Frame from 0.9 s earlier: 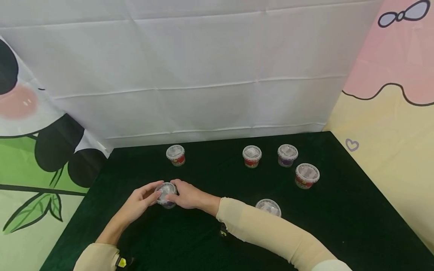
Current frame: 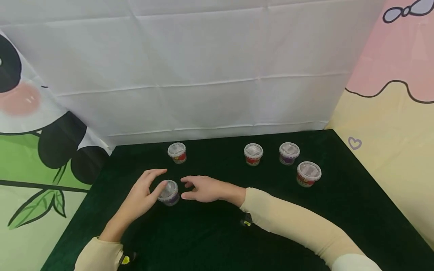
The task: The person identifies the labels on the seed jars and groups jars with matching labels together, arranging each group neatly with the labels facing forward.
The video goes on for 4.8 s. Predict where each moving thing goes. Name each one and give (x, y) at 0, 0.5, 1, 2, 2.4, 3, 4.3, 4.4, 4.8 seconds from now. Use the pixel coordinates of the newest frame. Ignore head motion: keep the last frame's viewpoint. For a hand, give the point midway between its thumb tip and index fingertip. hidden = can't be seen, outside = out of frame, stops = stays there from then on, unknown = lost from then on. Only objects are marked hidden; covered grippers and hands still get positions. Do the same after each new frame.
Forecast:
purple-labeled seed jar: (268, 207) (268, 207) (268, 207) (267, 211) (267, 212) (258, 203) (233, 176) (232, 174) (231, 171)
left hand: (162, 176) (225, 194) (255, 200) (259, 207) (260, 208) (250, 196) (221, 166) (220, 162) (218, 160)
right hand: (176, 186) (242, 185) (270, 194) (265, 206) (264, 208) (256, 196) (235, 167) (234, 164) (232, 161)

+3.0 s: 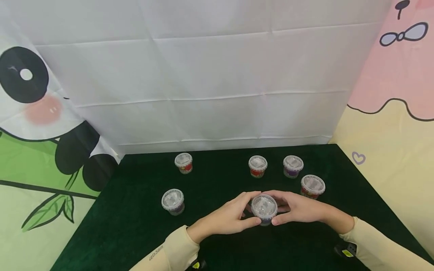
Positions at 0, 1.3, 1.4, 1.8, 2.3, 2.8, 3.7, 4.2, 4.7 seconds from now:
purple-labeled seed jar: (264, 209) (240, 184) (239, 181) (238, 179) (236, 179) (235, 180) (232, 181) stops
left hand: (255, 205) (227, 175) (226, 171) (224, 169) (224, 169) (222, 170) (220, 171) (217, 170) (216, 169)
right hand: (260, 206) (240, 176) (239, 173) (237, 171) (237, 171) (236, 170) (234, 172) stops

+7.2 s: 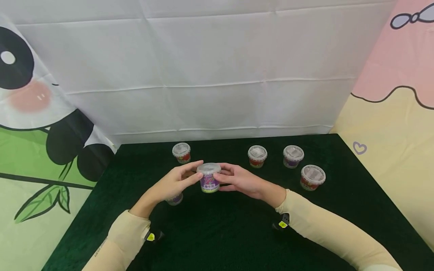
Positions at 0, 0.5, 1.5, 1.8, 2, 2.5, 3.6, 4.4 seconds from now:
purple-labeled seed jar: (209, 178) (199, 185) (194, 192) stops
left hand: (196, 168) (186, 180) (184, 190) (185, 190) (185, 190) (184, 191) (230, 174) (243, 149)
right hand: (209, 170) (198, 179) (191, 186) (191, 186) (190, 186) (190, 186) (243, 151) (255, 149)

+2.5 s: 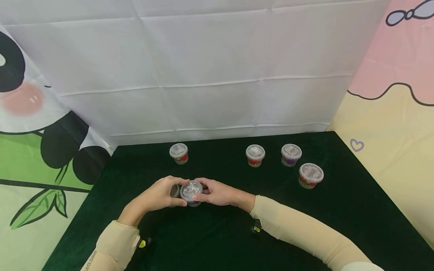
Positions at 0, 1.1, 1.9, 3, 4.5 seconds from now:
left hand: (183, 192) (228, 174) (241, 148) (243, 149) (243, 144)
right hand: (189, 187) (241, 151) (253, 148) (252, 150) (255, 140)

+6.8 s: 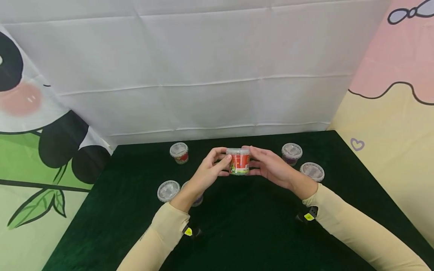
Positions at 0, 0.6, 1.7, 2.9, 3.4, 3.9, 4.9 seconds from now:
red-labeled seed jar: (239, 161) (237, 162) (235, 161) (230, 163) (228, 163) (227, 163) (214, 147)
left hand: (223, 153) (222, 153) (220, 151) (217, 149) (214, 150) (213, 150) (201, 136)
right hand: (239, 149) (238, 152) (238, 151) (231, 153) (231, 153) (230, 153) (213, 140)

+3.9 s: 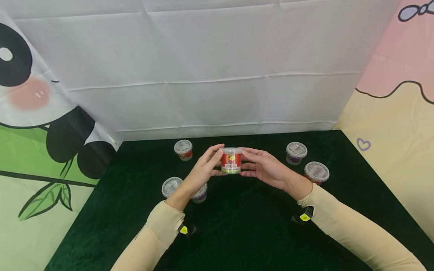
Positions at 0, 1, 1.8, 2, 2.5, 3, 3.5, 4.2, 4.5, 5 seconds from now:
red-labeled seed jar: (231, 160) (218, 144) (206, 145) (203, 145) stops
left hand: (217, 147) (205, 134) (195, 141) (193, 142) (192, 145) (191, 147) (192, 147) (192, 147) (192, 147) (225, 149)
right hand: (234, 150) (218, 137) (202, 143) (200, 143) (198, 145) (198, 144) (199, 144) (199, 144) (202, 145) (245, 146)

